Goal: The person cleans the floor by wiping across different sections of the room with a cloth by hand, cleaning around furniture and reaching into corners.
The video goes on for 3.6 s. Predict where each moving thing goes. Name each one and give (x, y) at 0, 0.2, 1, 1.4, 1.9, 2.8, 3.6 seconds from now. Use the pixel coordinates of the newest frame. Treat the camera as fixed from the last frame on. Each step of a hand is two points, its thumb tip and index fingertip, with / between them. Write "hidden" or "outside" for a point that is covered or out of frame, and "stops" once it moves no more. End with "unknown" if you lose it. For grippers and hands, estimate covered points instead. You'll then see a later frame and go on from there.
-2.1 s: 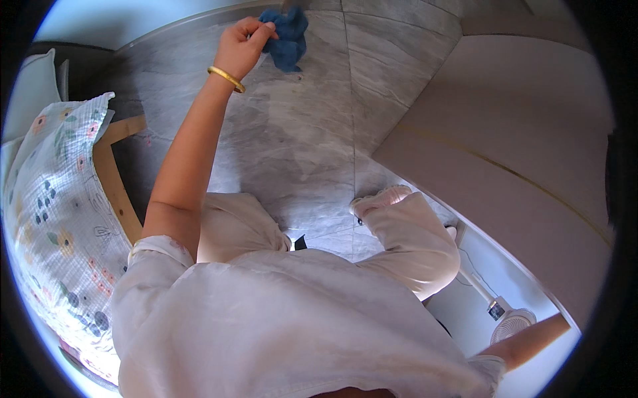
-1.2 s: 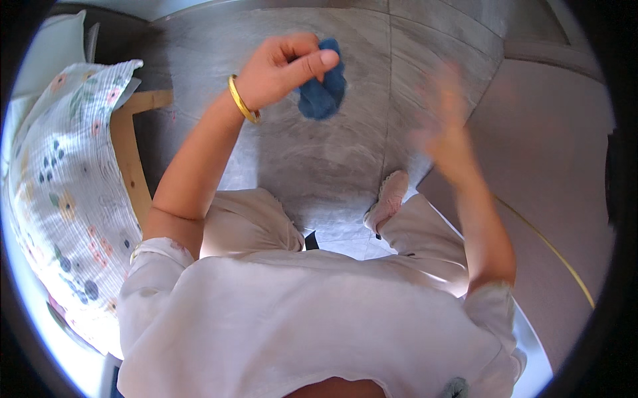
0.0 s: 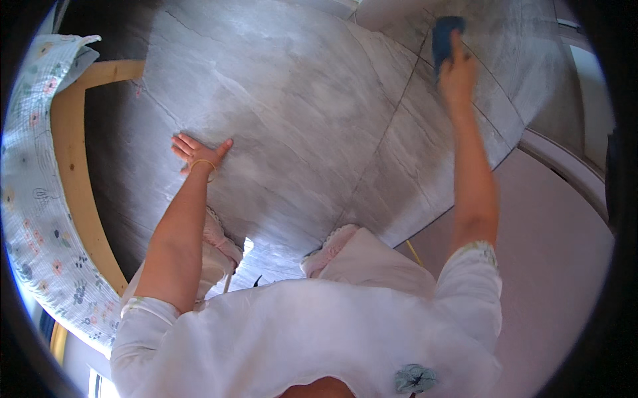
blue cleaning cloth: (447, 40) (336, 159) (350, 87) (296, 88) (217, 95) (171, 94) (235, 72)
right hand: (443, 58)/(455, 44) (339, 159)/(361, 155) (343, 90)/(350, 102) (328, 81)/(335, 78) (197, 119)/(212, 114) (175, 107)/(168, 92) (242, 98)/(238, 83)

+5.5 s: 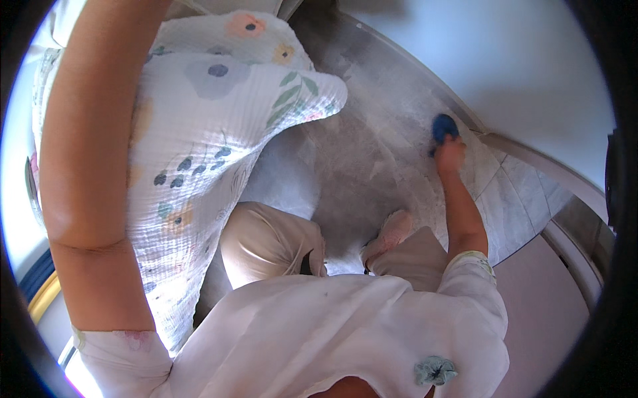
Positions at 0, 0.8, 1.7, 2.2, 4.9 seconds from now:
blue cleaning cloth: (444, 130) (377, 61) (330, 44) (369, 42) (454, 137)
right hand: (433, 139)/(437, 132) (371, 79)/(377, 62) (317, 43)/(318, 31) (360, 48)/(361, 38) (443, 140)/(451, 121)

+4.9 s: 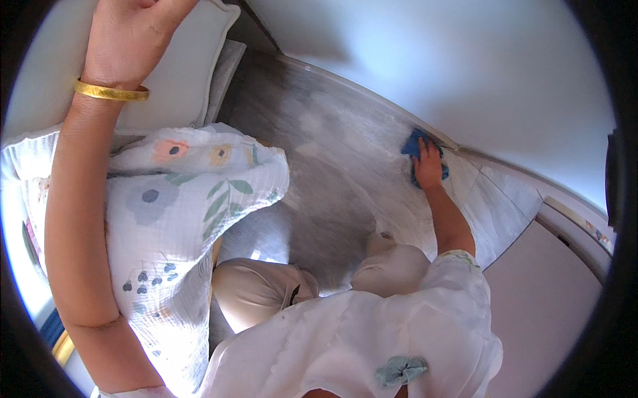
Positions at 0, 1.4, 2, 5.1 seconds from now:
blue cleaning cloth: (421, 151) (406, 172) (392, 115) (307, 173)
left hand: outside (155, 6)/outside outside outside
right hand: (410, 157)/(415, 136) (402, 182)/(405, 167) (398, 129)/(397, 115) (303, 167)/(306, 159)

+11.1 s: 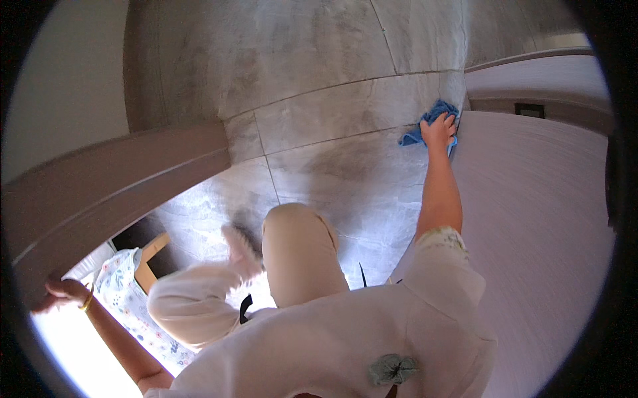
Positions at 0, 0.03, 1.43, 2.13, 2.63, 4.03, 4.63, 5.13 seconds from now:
blue cleaning cloth: (432, 125) (433, 125) (397, 111) (443, 107) (443, 82) (442, 74) (442, 55) (404, 32)
right hand: (423, 122)/(445, 111) (422, 120)/(443, 109) (379, 118)/(390, 107) (446, 102)/(462, 108) (447, 78)/(457, 75) (445, 67)/(454, 59) (434, 65)/(439, 57) (414, 40)/(411, 29)

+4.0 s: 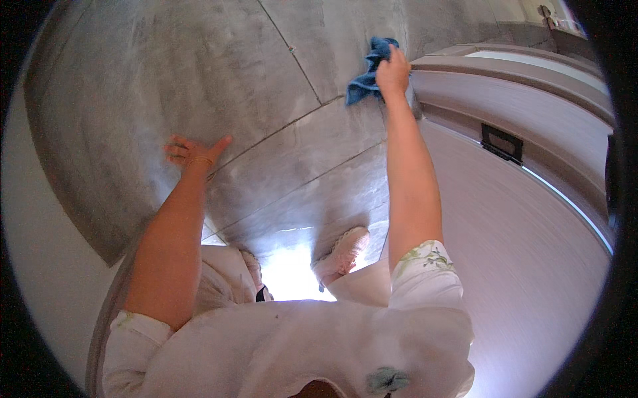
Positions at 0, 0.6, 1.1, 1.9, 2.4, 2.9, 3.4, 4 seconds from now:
blue cleaning cloth: (372, 72) (369, 51) (313, 35) (306, 73) (282, 55) (224, 127) (185, 173) (119, 137)
left hand: (224, 142)/(170, 140) (228, 141)/(172, 140) (233, 137)/(174, 136) (205, 143)/(185, 146) (172, 367)/(165, 344) (192, 345)/(179, 341) (190, 346)/(185, 350) outside
right hand: (375, 63)/(384, 48) (360, 69)/(365, 55) (329, 43)/(323, 29) (307, 89)/(303, 71) (285, 63)/(284, 53) (230, 130)/(226, 114) (192, 183)/(184, 186) (120, 139)/(114, 136)

